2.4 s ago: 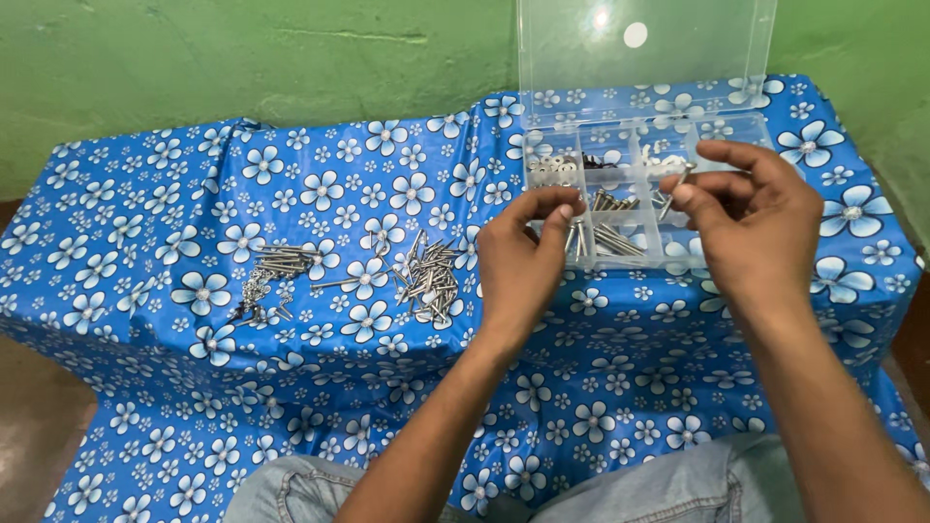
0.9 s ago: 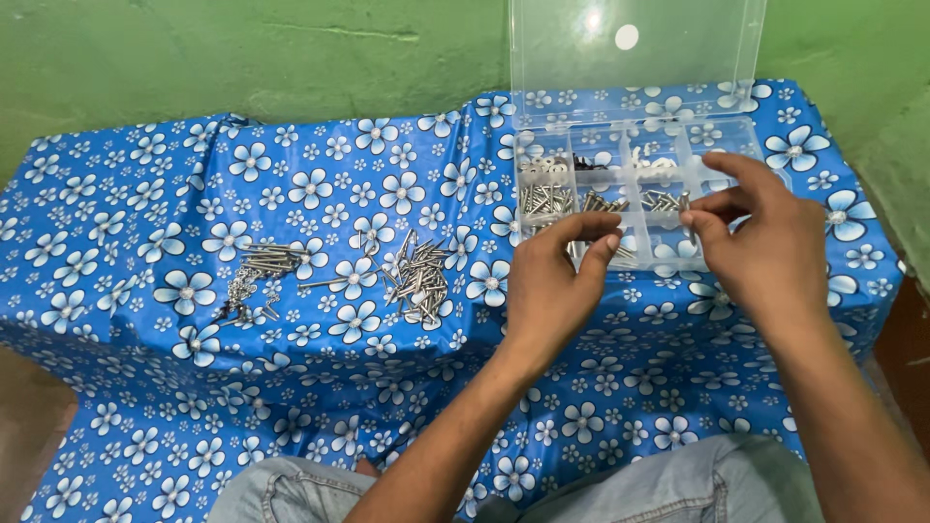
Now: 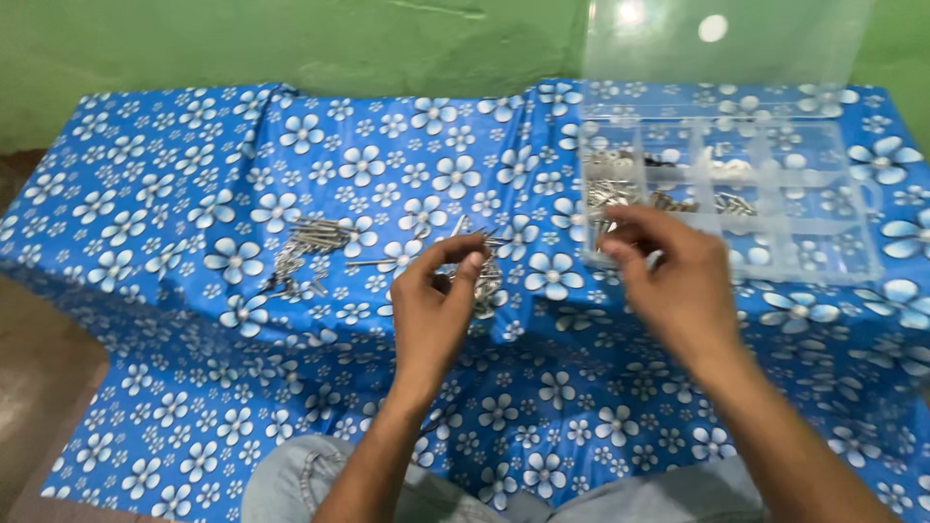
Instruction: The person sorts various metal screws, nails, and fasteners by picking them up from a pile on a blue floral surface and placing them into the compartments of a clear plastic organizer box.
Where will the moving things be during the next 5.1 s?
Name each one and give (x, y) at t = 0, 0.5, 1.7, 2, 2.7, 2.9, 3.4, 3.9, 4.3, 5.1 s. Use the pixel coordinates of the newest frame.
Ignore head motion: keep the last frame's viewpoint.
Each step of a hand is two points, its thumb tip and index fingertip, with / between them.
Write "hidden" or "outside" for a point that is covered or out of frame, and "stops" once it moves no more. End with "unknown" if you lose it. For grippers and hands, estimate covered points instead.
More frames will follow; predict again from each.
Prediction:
long silver screw: (371, 263) (371, 263) (475, 235) (572, 223) (758, 225) (755, 231) (749, 247) (742, 263) stops
left hand: (477, 259)/(480, 240) (348, 238)/(354, 225) (482, 243)/(483, 244) (572, 232)/(569, 231) (745, 235)/(746, 233) (737, 242)/(733, 237) (578, 265)/(578, 257) (449, 249)/(446, 239) (391, 235)/(388, 228) (332, 235)/(334, 228)
right hand: (605, 244)/(607, 211) (416, 285)/(408, 270) (498, 255)/(502, 248) (585, 248)/(587, 234) (766, 247)/(773, 242) (762, 255)/(767, 246) (703, 256)/(696, 249) (518, 265)/(509, 253) (414, 252)/(421, 245) (353, 240)/(366, 234)

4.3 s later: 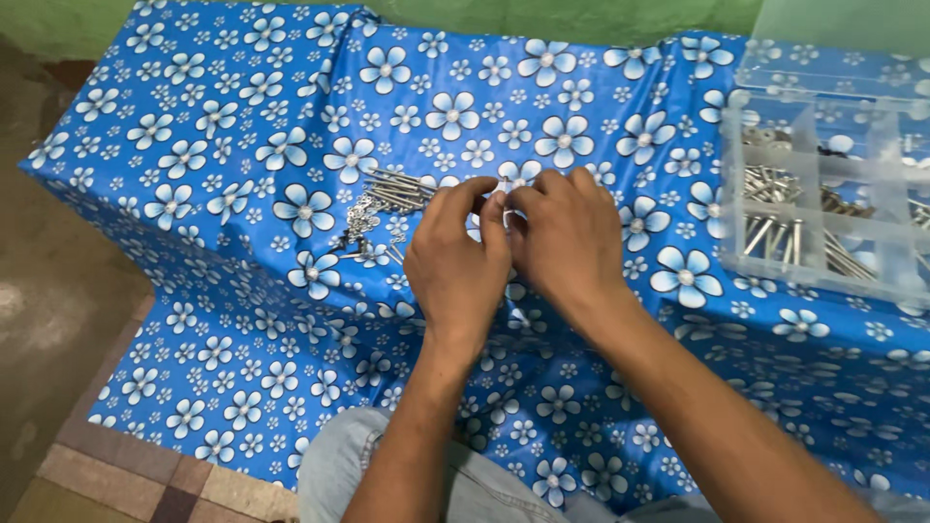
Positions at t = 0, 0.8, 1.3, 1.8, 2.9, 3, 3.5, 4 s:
long silver screw: hidden hidden (515, 194) (595, 195) outside outside (897, 249) hidden
left hand: (498, 193)/(493, 184) (426, 185)/(426, 178) (510, 210)/(510, 200) (590, 223)/(606, 217) outside/(927, 235) outside (919, 244)/(900, 237) (765, 249)/(753, 242)
right hand: (510, 214)/(517, 206) (432, 192)/(444, 187) (521, 170)/(517, 157) (608, 216)/(607, 199) outside outside (925, 254)/(926, 236) (838, 237)/(830, 220)

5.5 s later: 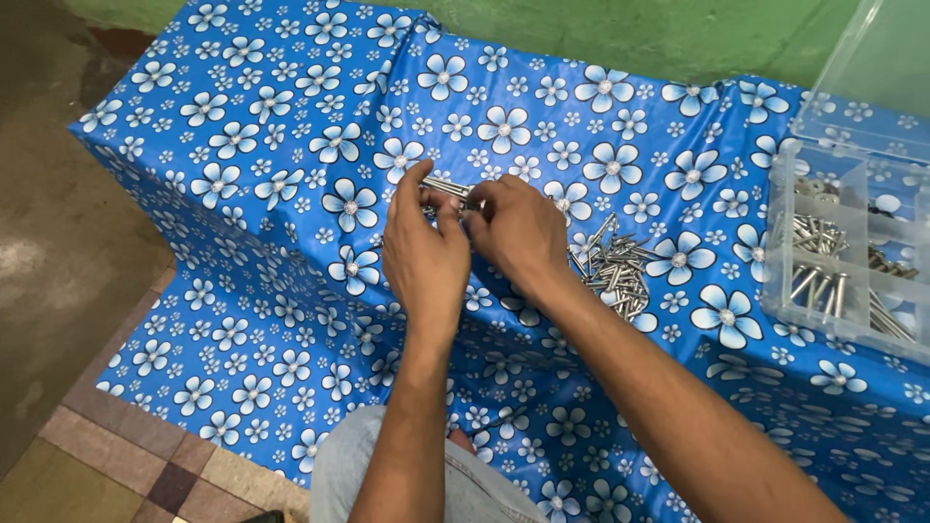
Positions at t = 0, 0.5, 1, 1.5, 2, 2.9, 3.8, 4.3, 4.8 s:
long silver screw: (468, 205) (479, 207) (582, 200) (702, 220) (856, 244) outside hidden hidden hidden
left hand: (451, 206)/(425, 163) (477, 210)/(472, 174) (576, 221)/(573, 211) (696, 253)/(679, 247) (850, 281)/(837, 266) outside outside (809, 284)/(809, 259) (571, 241)/(570, 225)
right hand: (466, 216)/(471, 204) (492, 211)/(492, 200) (593, 193)/(592, 175) (710, 243)/(711, 227) (861, 264)/(864, 243) outside outside (860, 265)/(851, 244) (590, 257)/(584, 247)

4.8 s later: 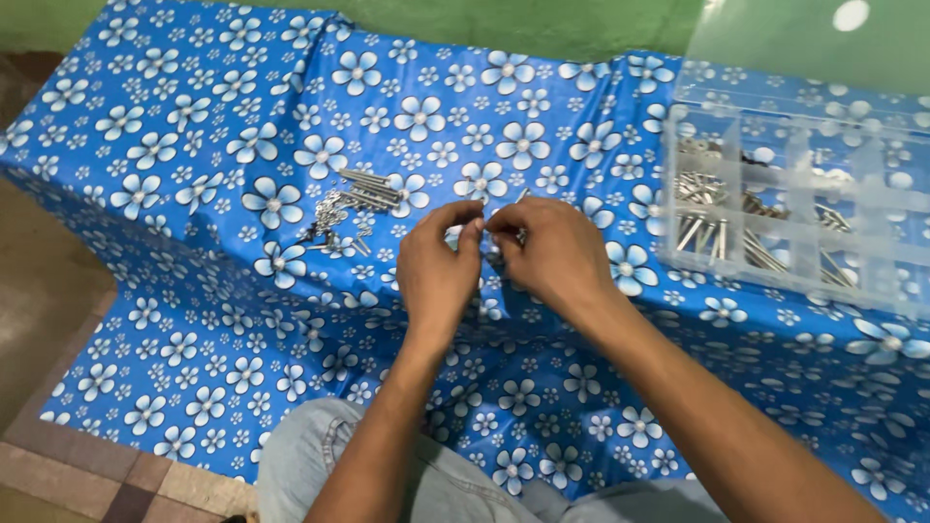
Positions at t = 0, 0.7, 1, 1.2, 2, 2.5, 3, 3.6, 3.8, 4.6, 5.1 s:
long silver screw: hidden (391, 202) (395, 205) (412, 199) (501, 187) (566, 189) (669, 197) (842, 223) hidden hidden hidden
left hand: (478, 221)/(478, 206) (372, 202)/(374, 189) (376, 199)/(379, 185) (402, 204)/(405, 182) (503, 207)/(509, 204) (558, 226)/(560, 217) (666, 234)/(660, 228) (831, 255)/(830, 237) (843, 260)/(845, 236) (693, 255)/(687, 235) (507, 209)/(500, 196)
right hand: (498, 234)/(493, 226) (400, 218)/(404, 206) (406, 212)/(410, 207) (429, 198)/(430, 188) (499, 203)/(504, 184) (566, 212)/(570, 195) (673, 217)/(677, 195) (845, 243)/(853, 221) (864, 249)/(873, 229) (772, 243)/(769, 222) (564, 234)/(556, 218)

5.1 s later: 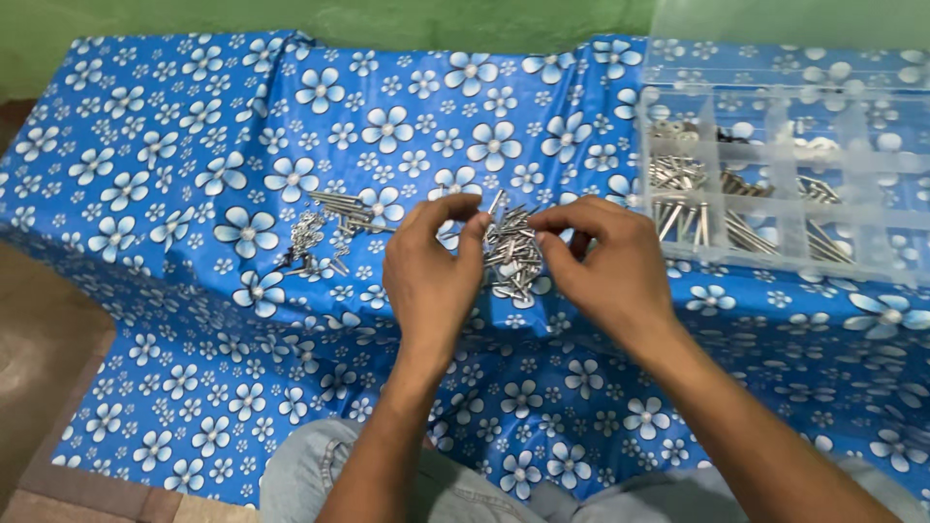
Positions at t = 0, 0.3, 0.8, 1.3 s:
long silver screw: (373, 228) (387, 224) (410, 216) (435, 207)
left hand: (482, 216)/(474, 203) (400, 212)/(399, 194) (372, 212)/(374, 197) (419, 214)/(422, 204)
right hand: (543, 236)/(534, 220) (451, 251)/(448, 236) (393, 243)/(399, 227) (442, 223)/(449, 217)

